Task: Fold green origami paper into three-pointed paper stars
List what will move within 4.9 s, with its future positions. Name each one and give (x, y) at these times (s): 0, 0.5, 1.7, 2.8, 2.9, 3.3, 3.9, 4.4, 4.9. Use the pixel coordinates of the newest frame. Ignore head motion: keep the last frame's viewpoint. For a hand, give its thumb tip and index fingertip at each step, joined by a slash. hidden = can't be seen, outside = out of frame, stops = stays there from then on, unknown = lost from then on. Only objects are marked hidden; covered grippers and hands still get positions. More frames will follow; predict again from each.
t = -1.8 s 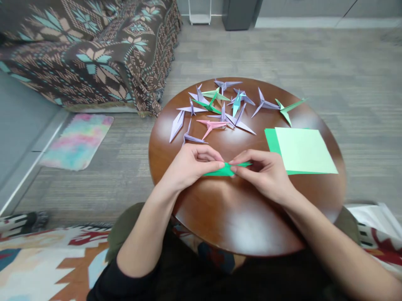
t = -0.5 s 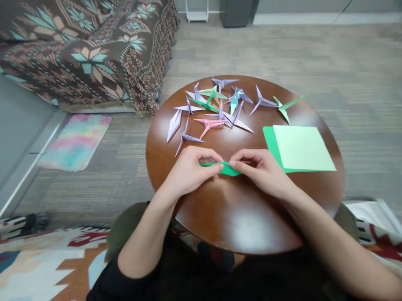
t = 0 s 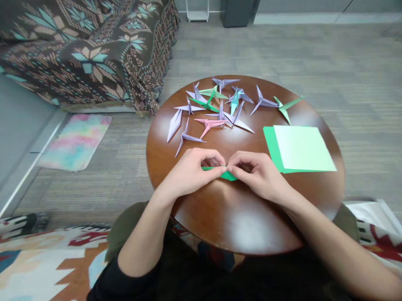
folded green origami paper: (227, 174) (226, 172) (234, 145) (225, 147) (225, 147) (225, 148) (224, 148) (224, 149) (228, 173)
left hand: (227, 171)/(226, 172) (224, 169)/(224, 172) (234, 159)/(232, 143) (239, 160)/(230, 159) (239, 159)/(230, 160) (236, 157)/(233, 160) (238, 154)/(219, 153) (220, 146)/(194, 113) (238, 169)/(236, 170)
right hand: (228, 169)/(229, 175) (231, 170)/(231, 174) (244, 144)/(243, 147) (232, 163)/(237, 161) (234, 162)/(240, 156) (236, 160)/(243, 166) (234, 160)/(247, 158) (238, 154)/(243, 154) (233, 160)/(242, 142)

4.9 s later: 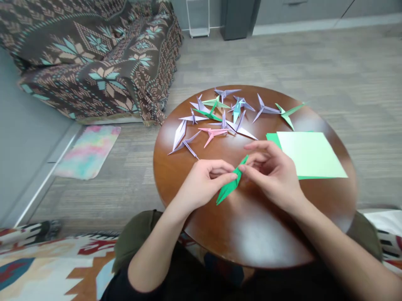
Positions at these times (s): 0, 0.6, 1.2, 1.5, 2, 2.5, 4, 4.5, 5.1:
folded green origami paper: (233, 181) (230, 189) (235, 179) (237, 182) (239, 183) (239, 183) (239, 179) (235, 176) (236, 175)
left hand: (243, 177)/(241, 178) (248, 177)/(242, 182) (246, 170)/(236, 173) (243, 168)/(235, 167) (228, 156)/(226, 158) (242, 169)/(231, 167) (239, 172)/(227, 167) (240, 173)/(228, 169) (243, 170)/(232, 171)
right hand: (238, 168)/(245, 150) (235, 171)/(241, 171) (230, 170)/(235, 177) (230, 172)/(235, 180) (232, 175)/(238, 182) (233, 173)/(236, 181) (237, 174)/(238, 178) stops

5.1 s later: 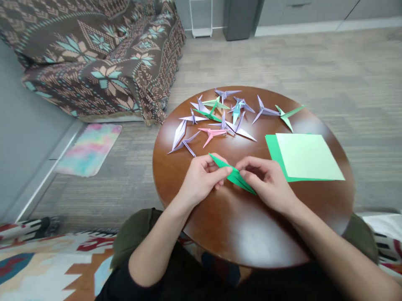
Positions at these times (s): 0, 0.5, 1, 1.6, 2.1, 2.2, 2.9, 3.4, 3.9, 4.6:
left hand: (240, 171)/(229, 171) (223, 169)/(218, 165) (222, 179)/(222, 177) (235, 176)/(228, 173) (234, 173)/(228, 171) (230, 172)/(225, 172) (232, 171)/(225, 170) (234, 171)/(224, 171) (240, 170)/(225, 172) (241, 170)/(227, 171)

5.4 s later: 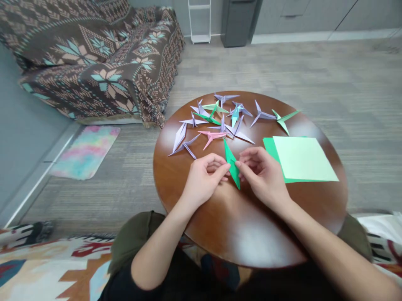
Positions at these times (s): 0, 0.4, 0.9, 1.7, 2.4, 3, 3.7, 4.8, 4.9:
folded green origami paper: (232, 165) (230, 165) (231, 162) (231, 169) (249, 185) (251, 182) (241, 170) (247, 173) (247, 172)
left hand: (236, 166)/(227, 167) (232, 169)/(225, 171) (238, 168)/(230, 173) (237, 167)/(231, 179) (255, 175)/(245, 170) (260, 175)/(243, 169) (244, 161)/(242, 160) (257, 161)/(245, 162) (259, 161)/(247, 163)
right hand: (235, 162)/(239, 160) (233, 165)/(237, 168) (236, 164)/(239, 167) (240, 171)/(238, 182) (243, 184)/(250, 178) (252, 176)/(251, 170) (246, 167)/(246, 161) (248, 160)/(251, 161) (250, 160)/(252, 163)

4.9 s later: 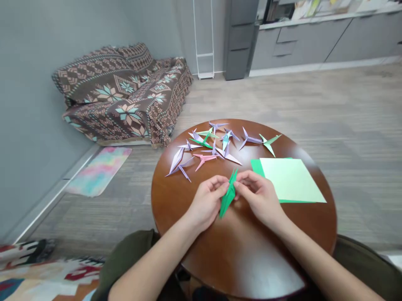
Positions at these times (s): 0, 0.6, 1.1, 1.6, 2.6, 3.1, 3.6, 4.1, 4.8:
folded green origami paper: (229, 194) (229, 193) (232, 192) (232, 193) (229, 205) (228, 204) (230, 205) (228, 203) (228, 209)
left hand: (236, 184)/(230, 186) (235, 186)/(227, 182) (234, 185)/(229, 185) (237, 188)/(228, 186) (239, 200)/(236, 197) (239, 192)/(233, 193) (241, 195)/(234, 194) (241, 192)/(233, 194) (242, 197)/(235, 197)
right hand: (232, 184)/(235, 186) (228, 187)/(235, 189) (231, 186)/(234, 186) (232, 185)/(243, 178) (231, 191)/(239, 193) (231, 188)/(236, 189) (234, 189)/(236, 188) (228, 190)/(235, 190) (235, 182)/(237, 187)

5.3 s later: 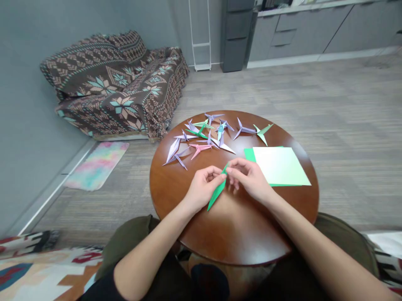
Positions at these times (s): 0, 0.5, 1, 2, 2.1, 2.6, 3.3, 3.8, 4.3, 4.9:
folded green origami paper: (219, 188) (221, 191) (220, 189) (220, 193) (219, 193) (220, 195) (219, 195) (226, 185) (223, 177) (220, 180)
left hand: (232, 175)/(226, 180) (235, 184)/(228, 187) (230, 179)/(226, 181) (229, 179)/(226, 181) (229, 179)/(226, 181) (232, 179)/(224, 183) (232, 179)/(225, 183) (223, 170)/(217, 176) (215, 164)/(211, 167) (224, 172)/(210, 170)
right hand: (224, 170)/(227, 173) (230, 164)/(236, 170) (221, 175)/(229, 178) (220, 176)/(228, 177) (220, 176)/(228, 177) (221, 172)/(226, 176) (224, 167)/(231, 173) (216, 177)/(219, 181) (219, 173)/(224, 180) (218, 176)/(222, 177)

